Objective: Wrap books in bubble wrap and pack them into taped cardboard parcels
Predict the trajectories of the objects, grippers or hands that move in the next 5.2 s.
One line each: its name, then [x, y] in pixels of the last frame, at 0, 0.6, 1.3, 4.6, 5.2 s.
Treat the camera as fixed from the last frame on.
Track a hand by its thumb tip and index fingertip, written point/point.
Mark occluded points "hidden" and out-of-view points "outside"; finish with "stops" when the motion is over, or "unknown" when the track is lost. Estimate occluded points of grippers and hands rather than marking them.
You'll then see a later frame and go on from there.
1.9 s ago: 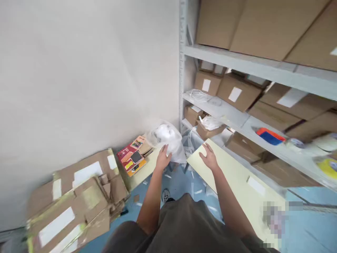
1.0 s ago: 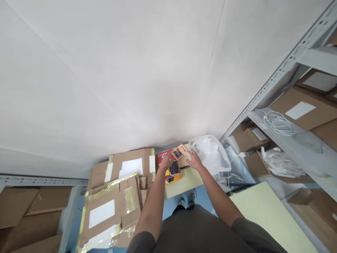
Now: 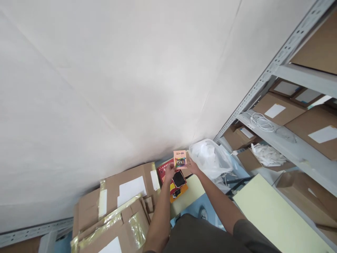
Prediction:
small pink book: [180, 160] [246, 175] outside [253, 178] [253, 178]
left hand: [177, 165]/[176, 165] [245, 178]/[241, 169] outside unknown
right hand: [184, 164]/[184, 156] [262, 185]/[260, 179] outside [336, 216]/outside outside

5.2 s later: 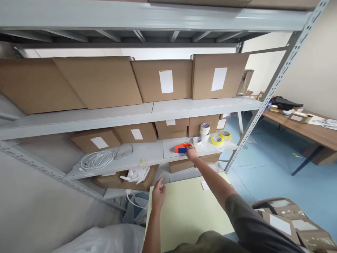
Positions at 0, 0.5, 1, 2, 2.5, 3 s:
orange and blue tape dispenser: [183, 148] [182, 157] [197, 174] [228, 210] stops
right hand: [186, 153]/[185, 147] [185, 163]/[184, 161] unknown

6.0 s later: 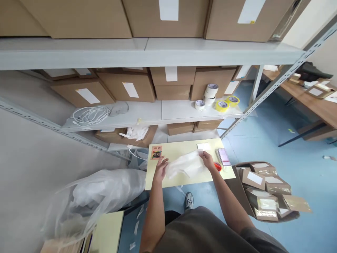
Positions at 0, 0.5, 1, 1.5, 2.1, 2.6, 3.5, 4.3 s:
small pink book: [156, 152] [156, 152] [156, 152] [156, 152] [157, 153] [151, 158] [170, 163] [180, 162]
bubble wrap sheet: [184, 164] [176, 161] [180, 165] [179, 167] [182, 165] [182, 165] [182, 165] [185, 162]
left hand: [167, 161]/[165, 158] [162, 159]/[161, 156] [175, 174]/[175, 165] [171, 181]/[172, 172] [156, 160]/[154, 156] [149, 163]/[148, 163] [165, 167]/[165, 168] [182, 171]/[184, 166]
right hand: [200, 154]/[201, 157] [192, 161]/[191, 161] [190, 167]/[188, 162] [190, 171]/[188, 166] [159, 163]/[158, 157] [156, 162]/[157, 157] [170, 171]/[169, 166] [181, 163]/[182, 166]

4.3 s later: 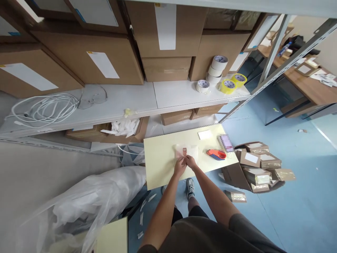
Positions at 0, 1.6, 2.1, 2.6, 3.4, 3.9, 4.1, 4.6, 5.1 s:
small pink book: [182, 155] [184, 154] [166, 152] [163, 152] [156, 151] stops
bubble wrap sheet: [186, 154] [184, 154] [167, 153] [163, 152] [156, 151] stops
left hand: [186, 165]/[188, 158] [186, 159]/[186, 156] [165, 158]/[164, 154] unknown
right hand: [184, 156]/[185, 159] [193, 154]/[190, 155] [172, 152]/[170, 154] [158, 153]/[159, 150] [142, 198]/[135, 191] outside outside outside outside

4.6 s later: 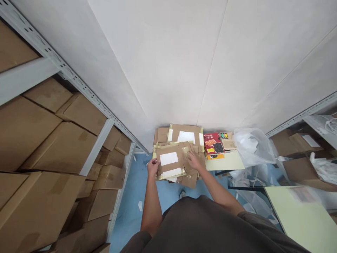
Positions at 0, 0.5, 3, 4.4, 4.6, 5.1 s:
small cardboard box with white label: [173, 159] [181, 150] outside outside outside outside
left hand: [160, 160]/[157, 159] [165, 149]/[162, 147] [326, 210]/[320, 209] outside/[336, 214] outside/[336, 214] outside
right hand: [187, 159]/[185, 152] [199, 151]/[199, 144] outside outside outside outside

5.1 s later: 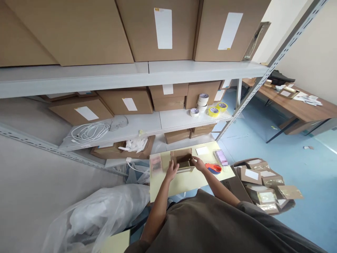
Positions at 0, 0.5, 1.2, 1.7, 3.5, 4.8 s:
orange and blue tape dispenser: [213, 168] [213, 168] [213, 168] [213, 168] [191, 162] [200, 161]
small cardboard box with white label: [182, 161] [182, 160] [182, 165] [183, 164] [189, 167] [188, 165]
right hand: [191, 160]/[191, 158] [189, 165]/[189, 161] [191, 166]/[193, 160] [191, 164]/[190, 159] [193, 165]/[192, 161] [199, 161]/[204, 162]

